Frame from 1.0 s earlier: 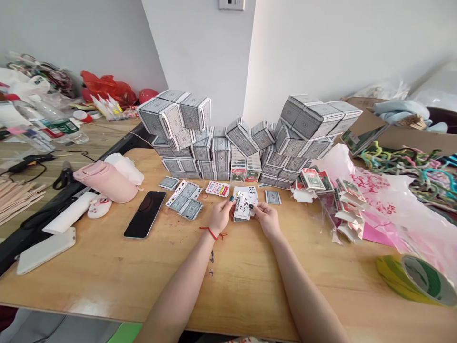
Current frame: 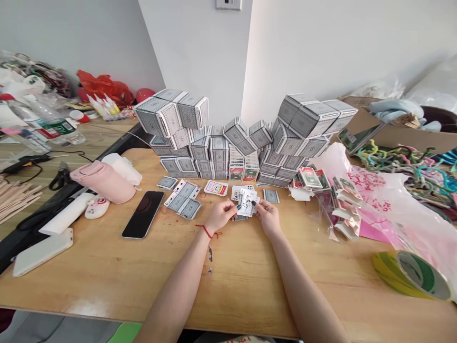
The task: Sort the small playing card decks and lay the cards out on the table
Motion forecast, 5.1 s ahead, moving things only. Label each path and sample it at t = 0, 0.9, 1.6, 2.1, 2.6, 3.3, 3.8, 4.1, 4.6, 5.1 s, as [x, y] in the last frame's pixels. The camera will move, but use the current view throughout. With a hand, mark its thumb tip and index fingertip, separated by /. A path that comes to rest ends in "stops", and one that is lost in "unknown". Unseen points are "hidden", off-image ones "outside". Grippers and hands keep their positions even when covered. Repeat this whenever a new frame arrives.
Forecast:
black-and-white joker playing card: [246, 205] [242, 206] [242, 206] [244, 209] [243, 213] [242, 214] [242, 215] [242, 214] [242, 214] [243, 205]
left hand: [238, 209]/[236, 217] [235, 203]/[238, 208] [237, 202]/[238, 204] [240, 207]/[243, 205] [239, 208]/[240, 203] [240, 209]/[240, 209] [239, 209]/[238, 211] [238, 206]/[239, 204] stops

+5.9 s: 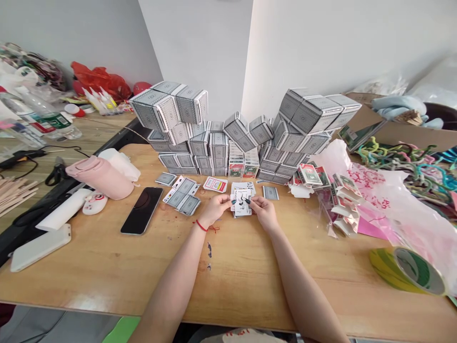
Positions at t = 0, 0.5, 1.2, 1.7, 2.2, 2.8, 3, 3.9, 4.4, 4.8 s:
left hand: [236, 203]/[239, 201] [236, 203]/[240, 199] [236, 203]/[239, 198] [235, 203]/[238, 199] [232, 203]/[234, 199] [231, 201]/[234, 195] [231, 201]/[232, 195] [232, 202]/[234, 195] [235, 199]/[238, 194] [236, 201]/[235, 204]
right hand: [250, 202]/[249, 203] [250, 201]/[250, 201] [251, 203]/[249, 202] [252, 203]/[250, 203] [247, 207]/[242, 205] [242, 209]/[236, 202] [242, 210]/[237, 202] [239, 211]/[235, 206] [248, 203]/[244, 203] [245, 206]/[242, 208]

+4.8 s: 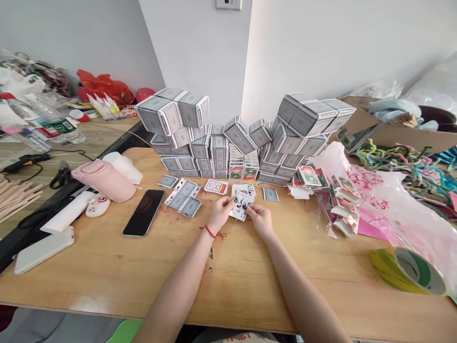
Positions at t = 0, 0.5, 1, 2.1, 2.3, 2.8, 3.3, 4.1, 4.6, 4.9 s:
right hand: [245, 207]/[243, 210] [245, 207]/[241, 206] [248, 205]/[247, 199] [248, 206]/[246, 205] [249, 205]/[246, 207] [248, 205]/[248, 208] [243, 207]/[243, 209] [242, 208]/[242, 212] [244, 210]/[243, 213] [245, 207]/[243, 209]

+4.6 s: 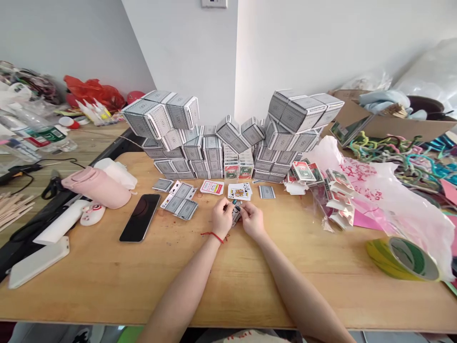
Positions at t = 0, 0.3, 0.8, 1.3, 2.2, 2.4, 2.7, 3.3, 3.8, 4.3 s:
black-and-white joker playing card: [236, 209] [236, 209] [239, 199] [239, 210] [237, 209] [238, 206] [235, 207] [235, 209] [233, 211] [235, 213]
left hand: [233, 204]/[229, 212] [235, 203]/[233, 209] [234, 202]/[233, 201] [233, 203]/[237, 200] [230, 200]/[232, 195] [232, 201]/[235, 206] [229, 203]/[233, 204] [228, 205]/[232, 202] [227, 204]/[231, 207] [231, 203]/[232, 206]
right hand: [240, 209]/[240, 213] [241, 206]/[239, 209] [249, 200]/[249, 202] [245, 203]/[244, 209] [243, 204]/[241, 204] [246, 201]/[246, 201] [241, 203]/[242, 204] [241, 205]/[240, 203] [239, 207]/[239, 208] [243, 203]/[237, 206]

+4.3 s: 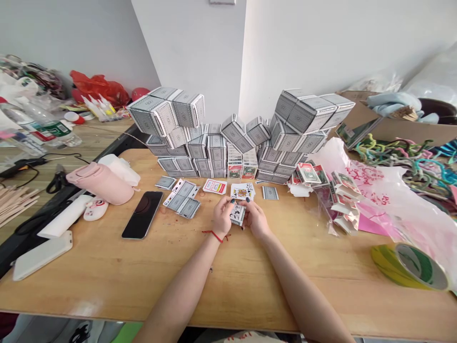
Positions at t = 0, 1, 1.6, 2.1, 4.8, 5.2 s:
black-and-white joker playing card: [238, 213] [236, 211] [237, 209] [237, 210] [236, 203] [236, 202]
right hand: [246, 203]/[239, 206] [240, 208]/[235, 211] stops

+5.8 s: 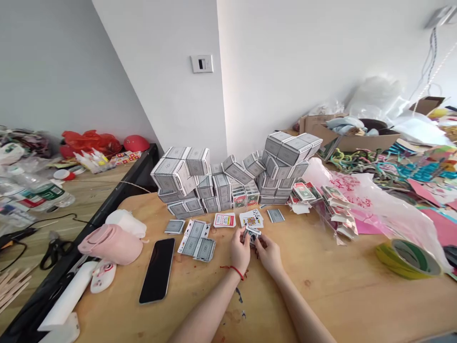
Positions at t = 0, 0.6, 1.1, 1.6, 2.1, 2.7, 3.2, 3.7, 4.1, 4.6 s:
black-and-white joker playing card: [251, 235] [259, 236] [257, 242] [262, 246] [262, 245] [254, 237] [258, 244] stops
folded gray-backed playing card: hidden hidden hidden hidden hidden [270, 241] [266, 243] [264, 243] stops
left hand: [248, 235]/[248, 228] [258, 241]/[254, 229] [251, 245]/[250, 232] [257, 246]/[261, 237] [256, 248]/[262, 239] [247, 242]/[244, 239] [263, 255]/[261, 253] [257, 255]/[260, 250] [257, 250]/[258, 230] [257, 250]/[260, 233]
right hand: [255, 238]/[255, 245] [266, 238]/[264, 229] [266, 241]/[261, 233] [269, 243]/[259, 242] [268, 244]/[262, 243] [277, 236]/[269, 234] [270, 239]/[264, 233] [266, 240]/[262, 232] [263, 241]/[259, 235] [261, 240]/[257, 237]

